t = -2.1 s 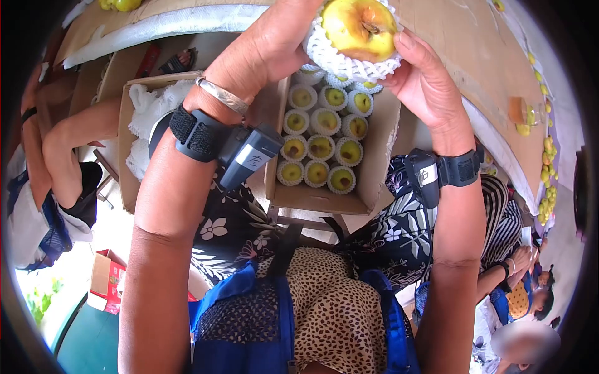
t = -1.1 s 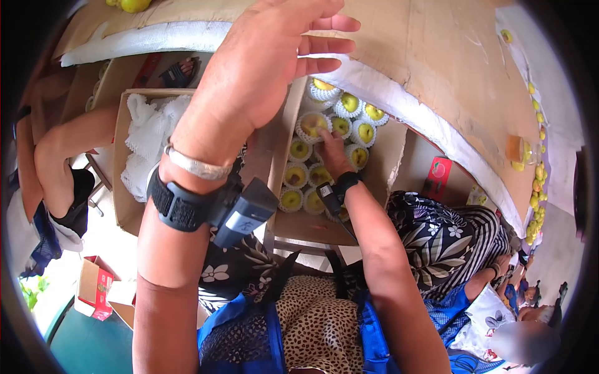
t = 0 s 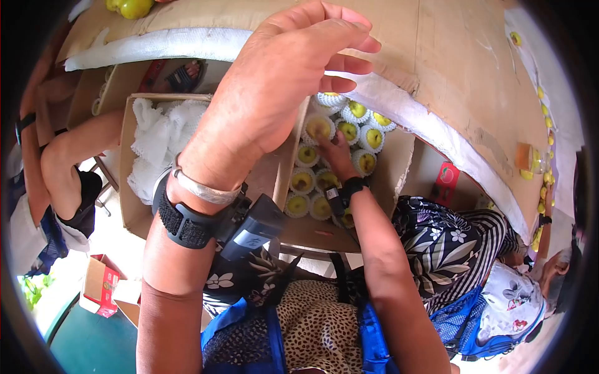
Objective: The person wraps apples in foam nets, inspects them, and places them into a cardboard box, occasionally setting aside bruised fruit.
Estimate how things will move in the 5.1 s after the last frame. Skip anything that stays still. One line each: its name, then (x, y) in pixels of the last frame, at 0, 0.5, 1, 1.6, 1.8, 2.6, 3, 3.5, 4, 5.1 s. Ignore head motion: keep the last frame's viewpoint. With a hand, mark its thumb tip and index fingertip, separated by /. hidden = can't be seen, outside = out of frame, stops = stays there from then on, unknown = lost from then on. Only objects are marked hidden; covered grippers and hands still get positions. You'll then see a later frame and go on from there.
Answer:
white foam net: hidden hidden hidden hidden hidden hidden hidden (173, 205) (139, 224) (348, 218)
left hand: (353, 21)/(366, 32) (355, 27)/(367, 38) (364, 32)/(373, 41) (346, 18)/(355, 24) outside (153, 211)/(148, 204) (155, 160)/(144, 133) (169, 202)/(167, 197) (124, 232)/(127, 225) (340, 255)/(331, 221)
right hand: (319, 137)/(324, 128) (320, 136)/(326, 127) (319, 136)/(327, 130) (323, 147)/(330, 142) (339, 160)/(338, 156) (374, 147)/(365, 130) (363, 140)/(355, 123) (364, 150)/(355, 136) (328, 191)/(313, 157) (393, 155)/(379, 168)

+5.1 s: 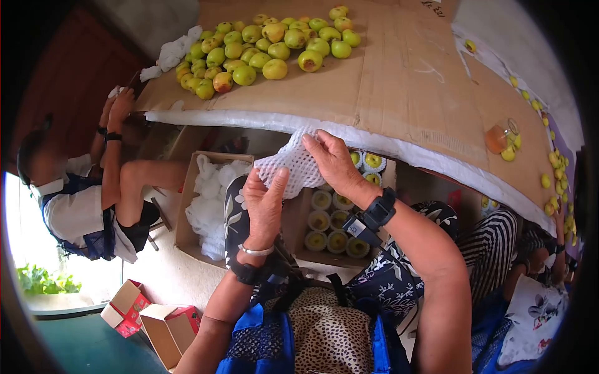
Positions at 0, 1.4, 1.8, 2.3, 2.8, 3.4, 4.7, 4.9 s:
white foam net: (291, 165) (287, 171) (296, 168) (325, 114) (285, 79) (243, 91) (252, 72) (254, 72)
yellow-red apple: hidden hidden hidden (297, 44) (297, 44) (296, 44) (285, 57) (284, 58)
large green apple: hidden hidden hidden (277, 51) (277, 51) (277, 51) (281, 63) (281, 63)
green apple: hidden hidden hidden hidden (294, 39) (294, 39) (301, 49) (300, 49)
left hand: (282, 171)/(279, 160) (291, 177)/(280, 166) (302, 182)/(291, 167) (309, 129)/(313, 117) (295, 91)/(292, 80) (256, 82)/(257, 82) (263, 68)/(269, 72) (264, 72)/(271, 79)
right hand: (305, 139)/(310, 152) (296, 162)/(292, 163) (298, 162)/(297, 159) (340, 106)/(340, 111) (281, 26)/(299, 19) (257, 30)/(271, 32) (255, 34)/(278, 44) (255, 37)/(272, 43)

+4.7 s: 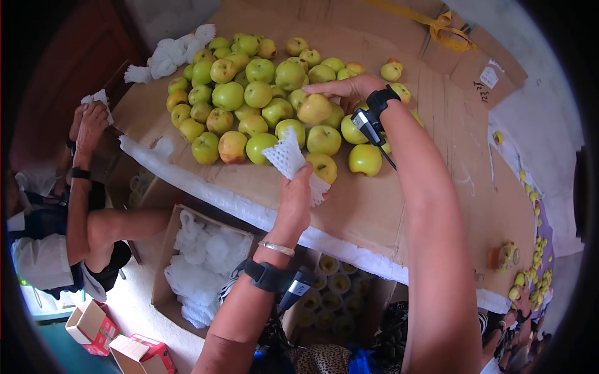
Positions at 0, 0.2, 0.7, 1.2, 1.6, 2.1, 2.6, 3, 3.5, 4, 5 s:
white foam net: (288, 157) (291, 157) (344, 186) (349, 202) (349, 206) (373, 233) (368, 235) (360, 217) (256, 178) (237, 191) hidden
bruised yellow apple: (321, 169) (321, 169) (312, 180) (325, 190) (327, 191) (328, 198) (328, 200) (327, 191) (302, 184) (284, 188) (169, 117)
yellow-red apple: (314, 108) (315, 113) (322, 124) (329, 137) (318, 129) stops
large green apple: (323, 140) (325, 143) (332, 155) (339, 168) stops
green apple: (355, 129) (354, 129) (362, 145) (369, 157) stops
green apple: hidden hidden (323, 78) (323, 78) (323, 78) (321, 77) (321, 87) (322, 100) stops
left hand: (310, 163)/(310, 160) (309, 170)/(310, 171) (330, 203)/(320, 172) (322, 216)/(328, 180) (323, 220)/(328, 181) (337, 237)/(352, 212) (333, 233)/(352, 211) (331, 216)/(347, 187) (269, 178)/(307, 160) (244, 184)/(282, 164) (374, 242)/(375, 227)
right hand: (304, 89)/(322, 103) (303, 96)/(315, 99) (309, 111)/(316, 116) (315, 123)/(325, 131) (340, 86)/(353, 78) (326, 61)/(349, 57) (325, 73)/(338, 74) (328, 87)/(343, 84) (338, 96)/(351, 77) (294, 227)/(275, 157) (158, 140)/(171, 100)

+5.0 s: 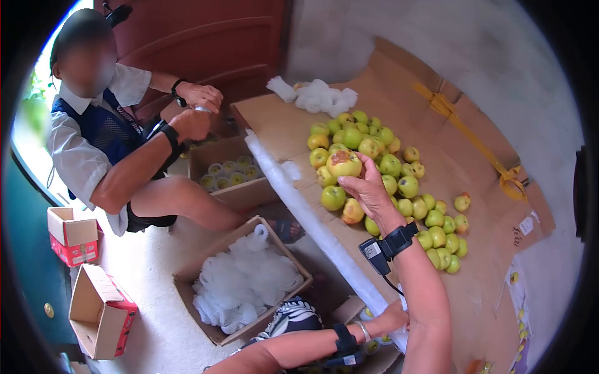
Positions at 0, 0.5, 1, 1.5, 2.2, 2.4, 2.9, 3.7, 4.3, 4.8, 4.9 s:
white foam net: hidden hidden hidden (386, 280) (421, 328) (415, 341) (426, 325) (411, 292) (427, 310) (429, 314) (429, 315)
bruised yellow apple: (344, 165) (314, 156) (299, 149) (298, 157) stops
green apple with brown patch: (427, 283) (427, 283) (427, 283) (427, 283) (427, 283) (427, 283) (427, 283) (429, 287) (463, 316) (467, 323) (468, 322)
left hand: (414, 314)/(416, 305) (414, 316)/(415, 308) (408, 327)/(411, 320) (406, 298)/(404, 291) (406, 321)/(419, 314) (407, 336)/(420, 327) (432, 327)/(440, 305) (408, 283)/(414, 273) (428, 300)/(432, 296) (433, 304)/(436, 300) (433, 305)/(436, 301)
right hand: (340, 178)/(352, 154) (310, 161)/(324, 146) (297, 159)/(304, 141) (307, 150)/(318, 123) (434, 326)/(433, 314) (422, 342)/(424, 332) (437, 327)/(439, 322) (430, 293)/(439, 285) (472, 324)/(458, 311) (476, 330)/(465, 315) (476, 330)/(467, 316)

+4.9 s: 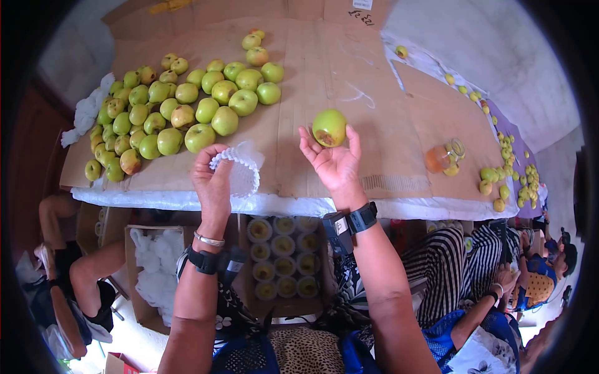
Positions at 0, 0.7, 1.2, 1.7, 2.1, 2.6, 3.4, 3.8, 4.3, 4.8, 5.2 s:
white foam net: (239, 169) (243, 158) (254, 158) (276, 153) (280, 159) (267, 157) (256, 165) (256, 160) (264, 146) (268, 142) (268, 152)
green apple with brown patch: (329, 127) (254, 198) (275, 167) (293, 160) (294, 159) (267, 153) (256, 161) (255, 161) (262, 150) (268, 142) (265, 152)
left hand: (230, 156)/(227, 150) (237, 165)/(232, 151) (255, 161)/(254, 157) (277, 179)/(275, 167) (269, 168)/(248, 138) (260, 172)/(249, 143) (270, 176)/(246, 142) (271, 176)/(249, 141) (261, 172)/(260, 140) (261, 178)/(261, 168) (271, 197)/(273, 182)
right hand: (349, 126)/(321, 122) (257, 212)/(259, 162) (266, 186)/(292, 141) (280, 173)/(302, 139) (287, 172)/(304, 138) (272, 175)/(285, 130) (272, 163)/(274, 156) (264, 168)/(269, 156) (264, 169)/(285, 131) (273, 165)/(283, 138) (273, 162)/(270, 145)

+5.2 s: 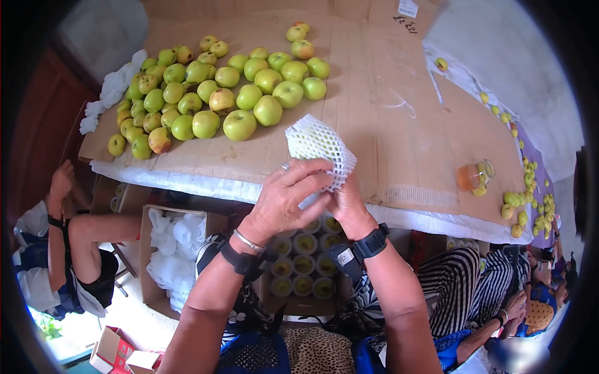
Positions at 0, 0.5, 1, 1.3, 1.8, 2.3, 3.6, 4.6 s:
white foam net: (320, 150) (295, 173) (306, 174) (309, 170) (303, 173) (283, 166) (298, 157) (303, 163)
green apple with brown patch: (316, 150) (288, 170) (297, 170) (301, 167) (296, 172) (280, 165) (300, 160) (304, 164)
left hand: (319, 197)/(324, 182) (262, 140)/(272, 129) (274, 143)/(294, 143) (278, 143)/(295, 143) (278, 147)/(296, 149) (247, 142)/(281, 131) (266, 144)/(277, 140) (274, 155)/(276, 147)
right hand: (324, 161)/(319, 143) (299, 181)/(297, 157) (306, 180)/(302, 161) (314, 177)/(308, 161) (311, 181)/(305, 167) (380, 149)/(351, 140) (309, 180)/(325, 154) (321, 177)/(339, 156)

